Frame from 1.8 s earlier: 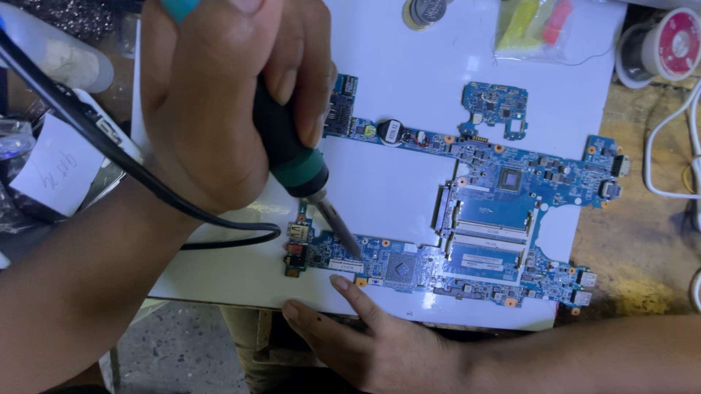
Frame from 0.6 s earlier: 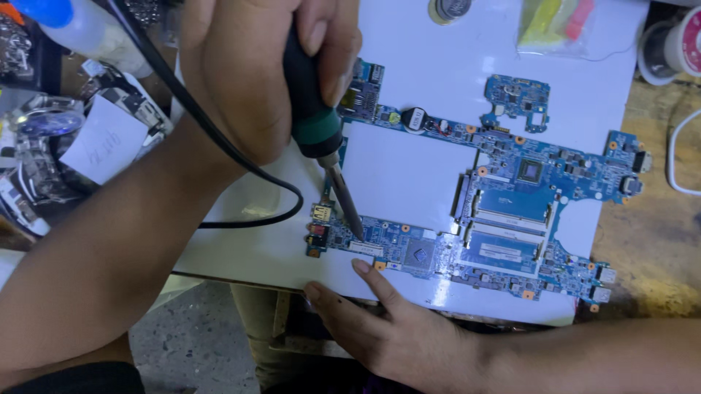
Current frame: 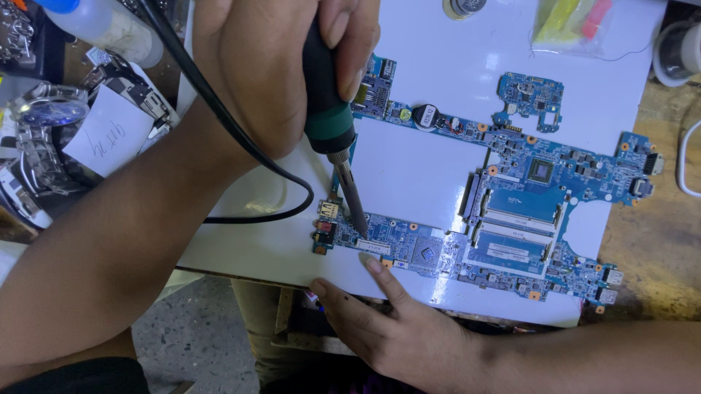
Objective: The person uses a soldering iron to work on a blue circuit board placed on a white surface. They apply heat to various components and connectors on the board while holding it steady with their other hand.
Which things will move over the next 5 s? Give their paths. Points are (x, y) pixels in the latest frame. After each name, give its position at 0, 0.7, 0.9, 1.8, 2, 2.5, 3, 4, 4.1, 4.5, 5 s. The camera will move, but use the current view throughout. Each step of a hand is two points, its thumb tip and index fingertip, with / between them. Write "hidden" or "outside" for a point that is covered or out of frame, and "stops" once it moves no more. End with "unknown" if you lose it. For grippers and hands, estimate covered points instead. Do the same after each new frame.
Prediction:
left hand: outside/(322, 40) outside/(322, 49) outside/(324, 49) outside/(326, 54) outside/(327, 55) outside/(319, 46) outside/(323, 47) outside/(324, 49) outside/(322, 47) outside/(324, 52) outside/(317, 46)

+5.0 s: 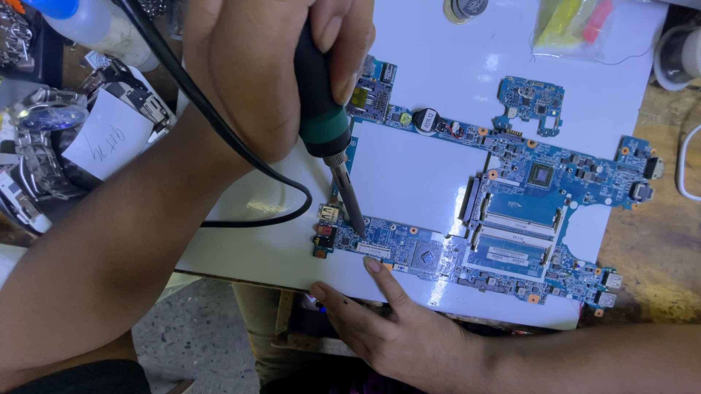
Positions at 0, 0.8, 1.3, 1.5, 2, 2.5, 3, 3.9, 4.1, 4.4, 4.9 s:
teal and black soldering iron: (320, 114) (325, 113) (332, 126) (330, 128) (324, 124) (289, 88) (340, 83) (392, 69) (410, 102) (450, 134) (473, 135)
small blue circuit board: (531, 101) (531, 101) (531, 101) (531, 101) (531, 101) (531, 101) (531, 101) (531, 101) (531, 101) (531, 91) (531, 77)
left hand: outside/(312, 47) outside/(317, 50) outside/(321, 68) outside/(318, 67) outside/(300, 67) outside/(268, 35) outside/(318, 26) outside outside/(354, 6) (434, 21)/(396, 57) (474, 55)/(423, 59)
right hand: (365, 345)/(339, 311) (366, 346)/(341, 311) (368, 353)/(343, 319) (367, 354)/(348, 324) (374, 353)/(347, 317) (353, 352)/(313, 340) (355, 342)/(309, 331) outside/(441, 364) (578, 211)/(574, 166) (578, 105)/(583, 74) (547, 128)/(551, 88)

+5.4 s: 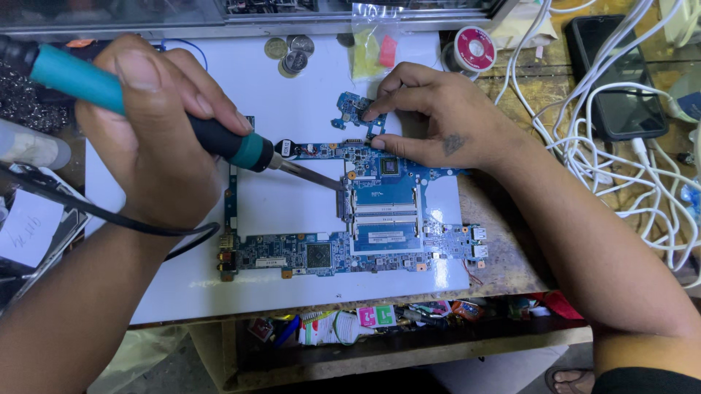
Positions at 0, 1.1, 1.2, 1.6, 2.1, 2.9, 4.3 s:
left hand: (142, 70)/(190, 116) (149, 65)/(197, 115) (143, 64)/(192, 115) (148, 75)/(192, 125) (150, 56)/(196, 109) (146, 73)/(186, 128) (139, 83)/(182, 130)
right hand: (382, 148)/(371, 120) (383, 154)/(372, 134) stops

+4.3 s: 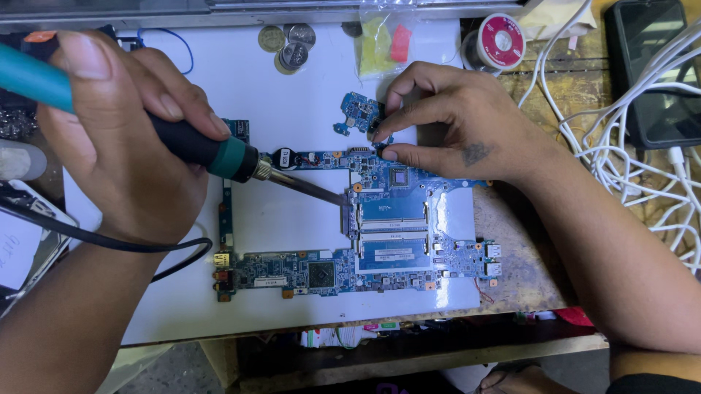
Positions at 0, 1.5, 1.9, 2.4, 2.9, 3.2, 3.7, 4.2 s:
teal and black soldering iron: (202, 149) (214, 178) (219, 211) (206, 194) (207, 201) (224, 192) (201, 181) (208, 192)
left hand: (88, 80)/(156, 129) (97, 101)/(164, 150) (124, 179)/(172, 182) (98, 125)/(163, 154) (118, 138)/(176, 165) (134, 135)/(173, 161) (144, 132)/(158, 154) (195, 140)/(168, 151)

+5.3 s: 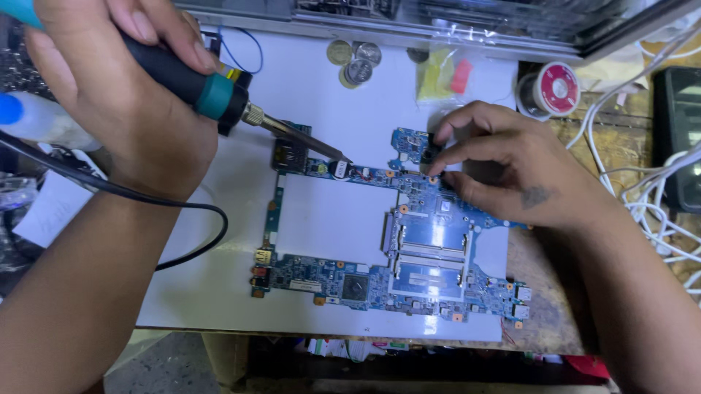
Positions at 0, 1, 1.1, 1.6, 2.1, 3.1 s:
teal and black soldering iron: (192, 85) (177, 150) (185, 162) (268, 199) (279, 195) (234, 185)
left hand: (110, 21)/(118, 56) (203, 162)/(112, 125) (217, 180)/(136, 149) (321, 303)/(273, 252) (330, 284)/(272, 248) (265, 216)/(220, 192)
right hand: (455, 183)/(431, 169) (438, 195)/(423, 166) (438, 195)/(421, 166) (437, 195)/(420, 166) stops

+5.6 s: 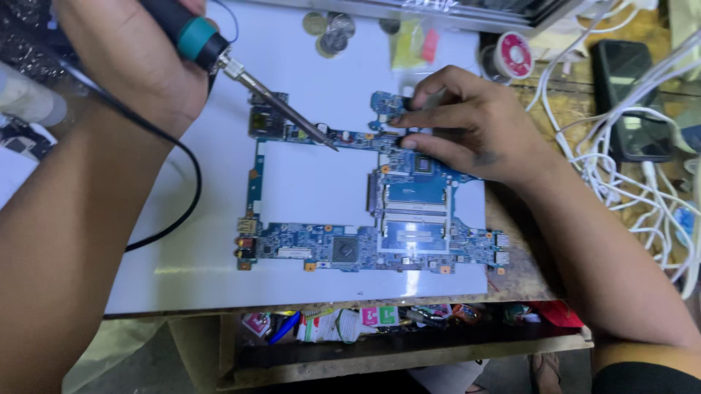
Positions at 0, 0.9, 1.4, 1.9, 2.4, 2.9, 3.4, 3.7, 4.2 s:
teal and black soldering iron: (186, 28) (151, 18) (175, 23) (169, 29) (178, 42) (195, 66) (207, 69) (211, 68) (218, 69)
small blue circuit board: (389, 107) (374, 96) stops
large blue laptop motherboard: (382, 197) (362, 186) (339, 183) stops
left hand: outside/(158, 6) outside/(151, 18) outside/(151, 28) outside/(143, 30) outside/(133, 33) outside/(148, 43) outside/(171, 38) stops
right hand: (412, 146)/(401, 123) (410, 156)/(451, 124) (454, 101)/(459, 103) (482, 66)/(453, 100) (441, 86)/(444, 106) (398, 139)/(388, 111) (394, 141)/(377, 110) (396, 140)/(372, 100) (397, 140)/(372, 113)

